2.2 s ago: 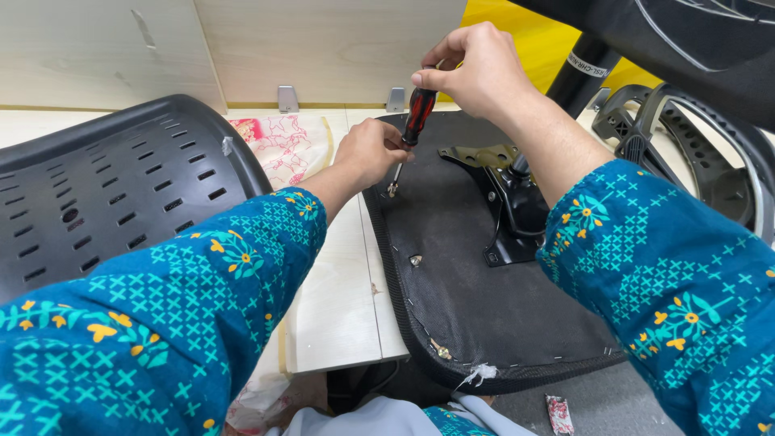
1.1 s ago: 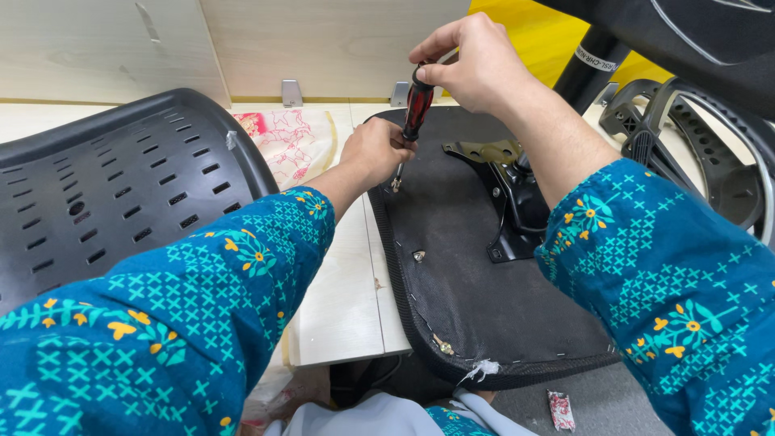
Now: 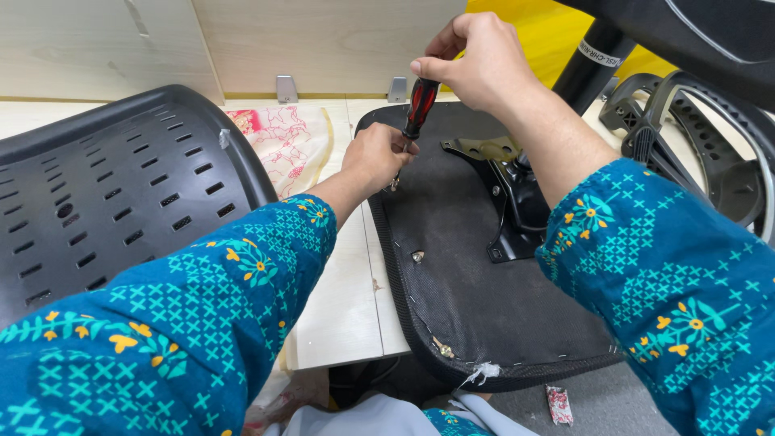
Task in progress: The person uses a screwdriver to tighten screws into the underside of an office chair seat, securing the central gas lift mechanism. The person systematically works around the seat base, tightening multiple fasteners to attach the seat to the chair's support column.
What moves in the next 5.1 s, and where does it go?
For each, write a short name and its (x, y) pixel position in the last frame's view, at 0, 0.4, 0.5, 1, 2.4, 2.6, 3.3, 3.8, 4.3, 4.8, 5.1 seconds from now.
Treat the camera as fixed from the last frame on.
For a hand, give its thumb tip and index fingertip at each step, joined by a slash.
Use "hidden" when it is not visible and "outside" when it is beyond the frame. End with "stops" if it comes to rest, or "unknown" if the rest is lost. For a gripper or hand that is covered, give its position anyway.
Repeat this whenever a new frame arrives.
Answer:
left hand: (407, 160)/(411, 154) (408, 161)/(411, 157) (408, 161)/(410, 156) (406, 162)/(409, 157) (404, 164)/(407, 158) (404, 163)/(407, 158) (403, 161)/(394, 156) (404, 163)/(400, 160) stops
right hand: (420, 69)/(436, 54) (420, 71)/(441, 61) (423, 72)/(430, 53) (423, 73)/(423, 47) (423, 74)/(421, 49) (416, 70)/(434, 60) (425, 65)/(437, 57) (422, 65)/(438, 59) (417, 78)/(435, 67) (411, 77)/(430, 61) (408, 75)/(424, 62)

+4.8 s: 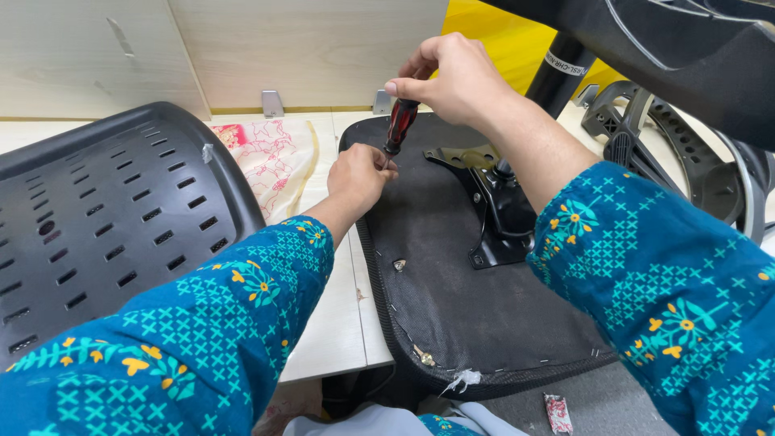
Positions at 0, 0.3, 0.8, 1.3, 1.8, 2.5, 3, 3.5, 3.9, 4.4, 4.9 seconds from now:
left hand: (392, 177)/(390, 173) (392, 177)/(390, 173) (400, 163)/(382, 165) (397, 164)/(389, 163) stops
right hand: (394, 91)/(412, 75) (391, 89)/(406, 77) (398, 84)/(419, 79) (403, 86)/(425, 70) (397, 92)/(405, 72) (409, 81)/(406, 65) (402, 87)/(399, 66) (400, 82)/(403, 68) (400, 83)/(413, 62) (403, 89)/(406, 68) (392, 97)/(397, 77)

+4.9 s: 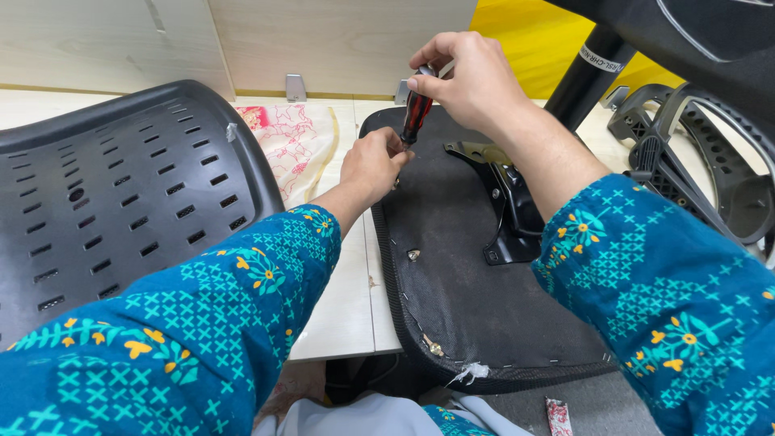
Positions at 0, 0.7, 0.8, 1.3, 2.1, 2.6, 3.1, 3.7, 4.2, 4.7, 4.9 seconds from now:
left hand: (410, 157)/(397, 155) (410, 159)/(399, 157) (413, 155)/(395, 151) (413, 157)/(396, 158) (409, 158)/(403, 156) (392, 207)/(372, 167) (415, 228)/(369, 180) (415, 229)/(387, 199) (411, 235)/(384, 212) (413, 233)/(390, 216) (414, 232)/(390, 208)
right hand: (416, 85)/(423, 64) (424, 85)/(415, 62) (421, 82)/(422, 62) (425, 85)/(420, 64) (420, 85)/(440, 64) (423, 74)/(429, 70) (407, 82)/(417, 78) (413, 63)/(411, 67) (431, 53)/(417, 58) (420, 73)/(432, 70) (434, 56)/(422, 59)

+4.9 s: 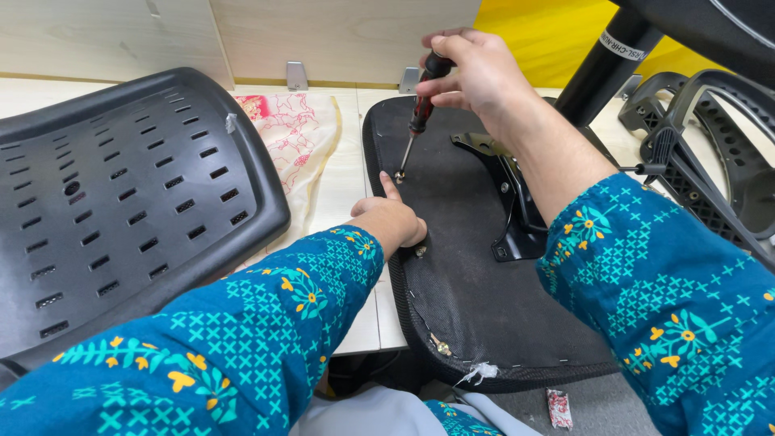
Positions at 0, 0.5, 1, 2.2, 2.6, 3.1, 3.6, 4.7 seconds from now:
left hand: (416, 221)/(391, 197) (408, 221)/(388, 193) (403, 227)/(391, 197) (406, 224)/(386, 182) (405, 222)/(385, 184) (404, 224)/(381, 177) (401, 230)/(395, 184) (398, 220)/(386, 181)
right hand: (441, 39)/(427, 42) (426, 62)/(441, 60) (433, 55)/(429, 45) (422, 66)/(437, 65) (448, 47)/(431, 42) (429, 55)/(429, 59) (420, 69)/(441, 70) (440, 41)/(426, 51)

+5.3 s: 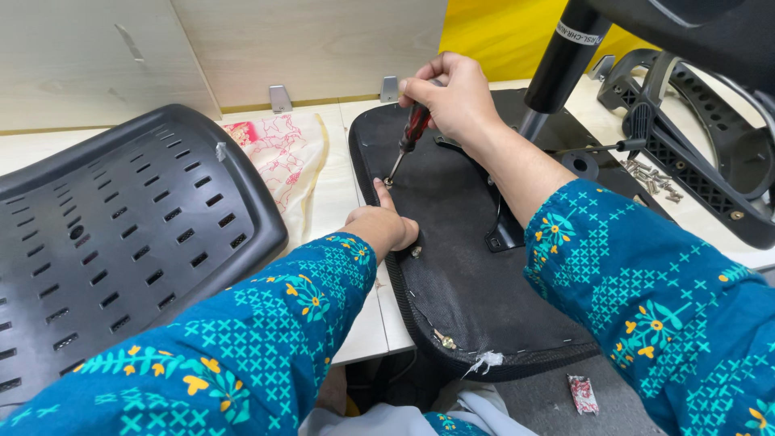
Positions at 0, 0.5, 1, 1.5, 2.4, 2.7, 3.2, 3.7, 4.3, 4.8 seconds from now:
red and black screwdriver: (412, 133) (400, 133) (391, 127) (398, 128) (398, 131) (391, 132) (395, 136) (396, 132) (386, 132) (395, 134)
right hand: (403, 82)/(418, 81) (400, 81)/(415, 77) (405, 67)/(391, 56) (399, 77)/(396, 62) (407, 62)/(392, 71) (388, 81)/(395, 73) (394, 69)/(387, 86) (392, 82)/(402, 79) (377, 87)/(394, 81) (405, 69)/(396, 76)

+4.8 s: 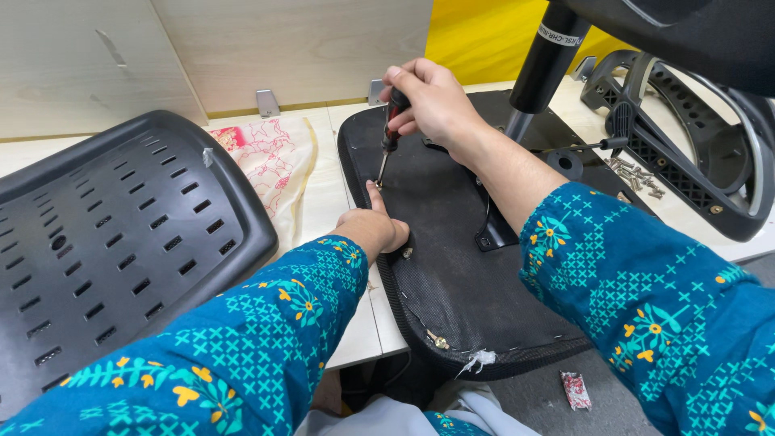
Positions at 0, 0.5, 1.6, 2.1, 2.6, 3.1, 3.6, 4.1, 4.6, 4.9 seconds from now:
right hand: (400, 72)/(392, 79) (377, 83)/(402, 85) (393, 78)/(412, 82) (378, 92)/(382, 76) (376, 92)/(402, 88) (386, 69)/(376, 66) (373, 86)/(391, 84) (376, 85)/(386, 85) (372, 93)/(395, 78) (390, 96)/(416, 82)

